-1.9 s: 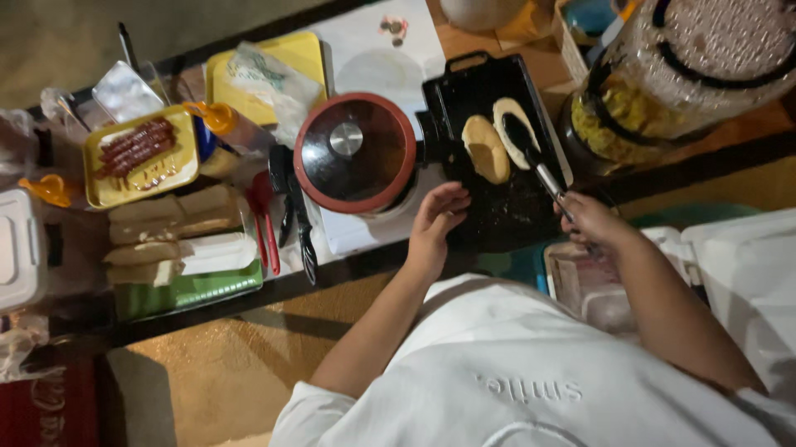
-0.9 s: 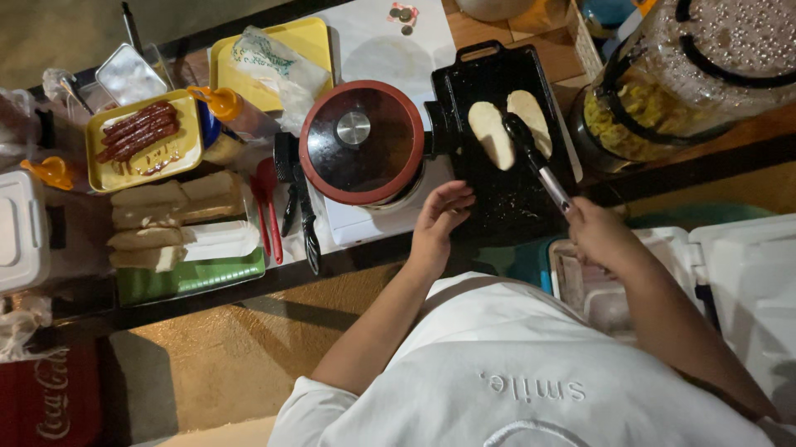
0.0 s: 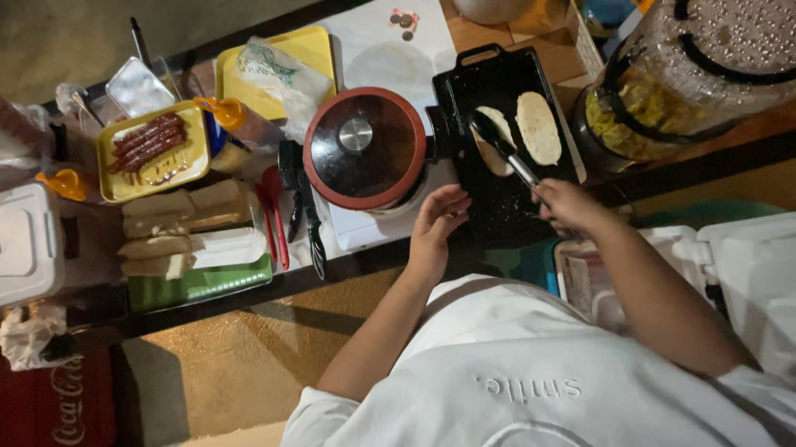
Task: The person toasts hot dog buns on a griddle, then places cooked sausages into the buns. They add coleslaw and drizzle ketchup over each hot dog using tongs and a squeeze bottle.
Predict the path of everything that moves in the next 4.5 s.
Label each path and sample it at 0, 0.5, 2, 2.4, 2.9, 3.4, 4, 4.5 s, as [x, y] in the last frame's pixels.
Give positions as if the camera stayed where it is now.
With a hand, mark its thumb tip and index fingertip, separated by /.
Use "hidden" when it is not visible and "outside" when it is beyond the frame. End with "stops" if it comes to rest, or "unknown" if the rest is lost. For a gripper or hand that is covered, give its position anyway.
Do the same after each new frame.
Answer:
metal tongs with black tips: [517, 165] [559, 160] [433, 200] [441, 200] [448, 202] [550, 176] [546, 180] [545, 163]
hot dog bun half: [494, 142] [492, 150] [492, 150] [427, 160] [433, 155] [509, 133] [508, 136] [512, 123]
hot dog bun half: [539, 128] [539, 130] [365, 167] [377, 159] [391, 160] [501, 130] [512, 134] [503, 121]
left hand: [453, 219]/[455, 190] [455, 217]/[458, 191] [251, 271]/[260, 249] [303, 253]/[311, 230] [309, 271]/[319, 247] [360, 263]/[366, 235] [419, 255]/[421, 226] [387, 252]/[393, 227]
right hand: [538, 188]/[536, 203] [578, 194]/[584, 191] [444, 244]/[468, 221] [449, 240]/[475, 212] [458, 244]/[480, 211] [572, 210]/[571, 217] [554, 224]/[579, 177] [555, 204]/[571, 172]

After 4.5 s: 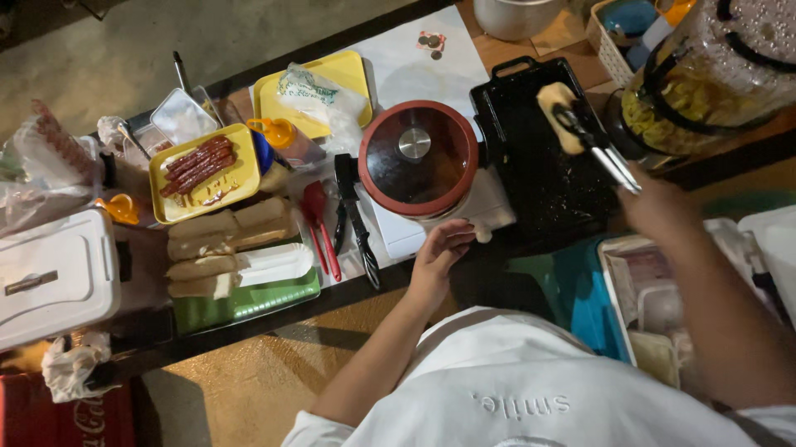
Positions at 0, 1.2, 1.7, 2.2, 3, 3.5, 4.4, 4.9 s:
metal tongs with black tips: [606, 155] [589, 189] [643, 162] [637, 153] [609, 190] [547, 205] [574, 190] [574, 194]
hot dog bun half: [560, 122] [548, 152] [561, 142] [561, 142] [561, 142] [529, 155] [540, 144] [540, 143]
hot dog bun half: [567, 113] [607, 119] [598, 116] [595, 103] [560, 133] [525, 151] [549, 137] [546, 139]
left hand: [458, 250]/[464, 225] [502, 226]/[505, 204] [489, 225]/[492, 202] [495, 219]/[501, 194] [472, 230]/[478, 206] [394, 273]/[408, 245] [422, 267]/[427, 238] [415, 284]/[420, 256]
right hand: [622, 194]/[634, 162] [620, 233]/[617, 190] [662, 206]/[685, 168] [652, 190]/[671, 155] [622, 233]/[649, 188] [558, 248]/[577, 208] [581, 231]/[611, 192] [589, 233]/[599, 197]

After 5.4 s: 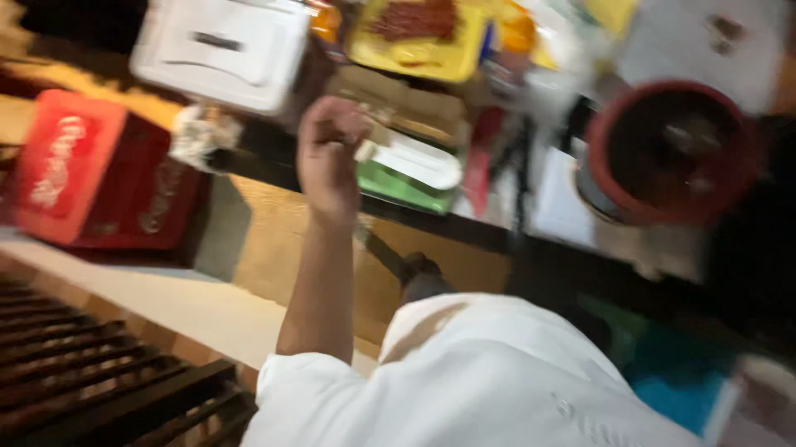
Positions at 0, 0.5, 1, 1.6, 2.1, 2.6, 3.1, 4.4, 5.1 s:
metal tongs with black tips: [599, 240] [459, 182] [454, 193] [455, 191] [459, 191] [458, 182] [459, 164] [422, 186] [412, 185]
hot dog bun half: [571, 186] [414, 147] [401, 174] [396, 174] [397, 175] [395, 172] [388, 170] stops
hot dog bun half: [576, 182] [419, 141] [408, 169] [404, 169] [407, 168] [406, 162] [404, 159] [393, 149] [393, 149]
left hand: [338, 149]/[338, 117] [275, 135]/[278, 111] [326, 163]/[333, 140] [355, 174]/[357, 157] [342, 168]/[344, 154] [345, 166]/[348, 150] [360, 162]/[364, 145] [315, 157]/[319, 140] [318, 164]/[324, 148]
right hand: [681, 248]/[704, 215] [485, 222]/[480, 183] [483, 223]/[468, 187] [492, 225]/[483, 186] [498, 218]/[485, 190] [499, 206]/[489, 185] [500, 185]/[492, 158] [459, 209]/[445, 185] [441, 209]/[433, 182]

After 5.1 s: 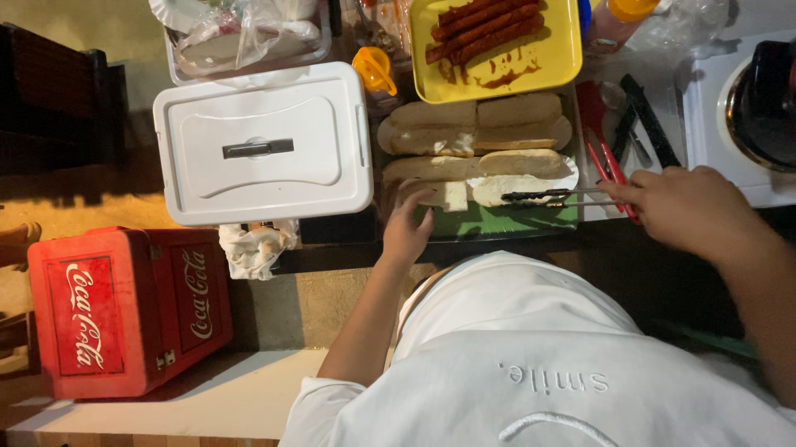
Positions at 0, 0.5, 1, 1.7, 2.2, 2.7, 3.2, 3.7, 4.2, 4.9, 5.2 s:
metal tongs with black tips: [578, 197] [596, 165] [589, 157] [592, 193] [586, 209] [643, 198] [672, 170] [725, 165] [663, 131] [586, 213] [588, 204]
sauce-stained yellow tray: [495, 43] [495, 43] [495, 43] [495, 43] [495, 43] [495, 43] [479, 48] [500, 49] [542, 142] [489, 198] [490, 212]
red cooked sausage: [495, 42] [495, 42] [495, 42] [495, 42] [495, 42] [495, 42] [473, 49] [483, 57] [521, 148] [500, 233] [498, 219]
red cooked sausage: [484, 34] [484, 34] [484, 34] [484, 34] [484, 34] [484, 34] [470, 38] [491, 42] [526, 135] [472, 192] [474, 204]
red cooked sausage: [484, 20] [484, 20] [484, 20] [484, 20] [484, 20] [484, 20] [472, 26] [497, 27] [537, 114] [475, 177] [477, 190]
red cooked sausage: [479, 7] [479, 7] [479, 7] [479, 7] [479, 7] [479, 7] [466, 15] [488, 17] [528, 99] [472, 160] [475, 174]
left hand: [431, 212]/[429, 191] [418, 212]/[403, 216] [420, 206]/[413, 223] [420, 209]/[393, 172] [420, 223]/[401, 183] [425, 172]/[415, 141] [400, 97]/[412, 92] [407, 99]/[416, 89] [449, 210]/[442, 176] [418, 247]/[416, 218] [421, 254]/[420, 224]
right hand: [644, 215]/[606, 185] [678, 188]/[640, 150] [685, 175]/[634, 146] [675, 224]/[632, 187] [652, 229]/[617, 206] [654, 248]/[665, 196] [678, 236]/[697, 185] [734, 228]/[759, 170] [772, 133]/[737, 97] [664, 222]/[620, 186] [672, 221]/[636, 178]

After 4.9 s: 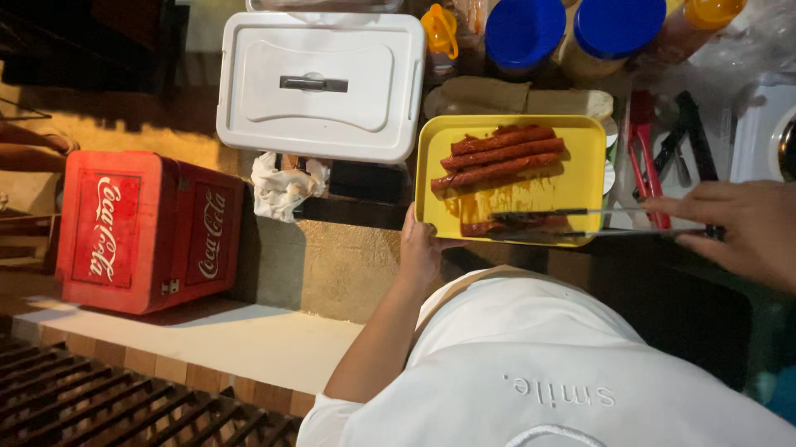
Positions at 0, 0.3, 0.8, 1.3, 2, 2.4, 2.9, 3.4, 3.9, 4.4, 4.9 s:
metal tongs with black tips: [603, 222] [607, 214] [613, 210] [611, 178] [609, 179] [544, 208] [520, 213] [539, 151] [519, 147] [539, 145] [502, 147]
sauce-stained yellow tray: [510, 180] [507, 195] [476, 207] [448, 239] [448, 231] [468, 220] [453, 221] [425, 233] [413, 231] [413, 227] [419, 225]
red cooked sausage: [512, 227] [513, 214] [509, 199] [552, 171] stops
red cooked sausage: [495, 171] [494, 185] [458, 203] [439, 233] [438, 225] [458, 215] [446, 229] [464, 153] [455, 147] stops
red cooked sausage: [501, 154] [501, 167] [471, 184] [442, 218] [441, 210] [463, 199] [451, 199] [422, 217] [410, 217] [408, 214] [416, 211]
red cooked sausage: [501, 139] [501, 155] [472, 172] [442, 208] [441, 200] [460, 189] [441, 191] [412, 206] [396, 205] [397, 201] [405, 199]
left hand: [430, 223]/[434, 195] [431, 230]/[436, 202] [411, 243]/[413, 215] [389, 278]/[389, 251] [390, 270]/[389, 243] [412, 257]/[411, 235] [406, 259]/[405, 237] [389, 283]/[385, 260] [380, 282]/[376, 261] stops
right hand: [681, 245]/[643, 201] [688, 245]/[661, 196] [686, 239]/[661, 209] [670, 200]/[662, 177] [671, 200]/[661, 174] [610, 221]/[583, 195] [583, 218]/[557, 198] [605, 162]/[592, 138] [562, 162]/[549, 134] [597, 159]/[584, 132] [537, 158]/[521, 132]

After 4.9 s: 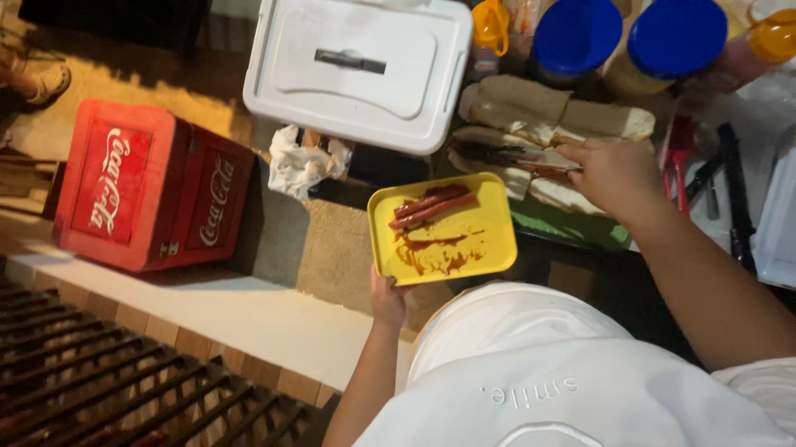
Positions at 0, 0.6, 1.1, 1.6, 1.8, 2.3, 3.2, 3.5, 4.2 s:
metal tongs with black tips: [537, 159] [570, 222] [594, 233] [704, 157] [708, 136] [662, 134] [688, 122] [688, 128] [683, 150]
sauce-stained yellow tray: [442, 228] [488, 218] [511, 205] [498, 214] [494, 214] [487, 207] [489, 201] stops
red cooked sausage: [434, 211] [489, 215] [524, 230] [616, 128] [635, 109] [608, 121] stops
red cooked sausage: [432, 200] [483, 188] [508, 174] [496, 182] [489, 182] [481, 177] [482, 170] stops
left hand: [391, 274]/[388, 252] [427, 253]/[426, 231] [443, 238]/[447, 215] [431, 242]/[434, 221] [427, 249]/[427, 224] [426, 247]/[424, 221] [430, 238]/[428, 215] stops
right hand: [573, 176]/[560, 147] [645, 236]/[621, 203] [661, 257]/[639, 223] [770, 197]/[763, 164] [774, 176]/[773, 147] [714, 159]/[707, 132] [747, 141]/[742, 123] [745, 152]/[743, 132] [743, 173]/[737, 148]

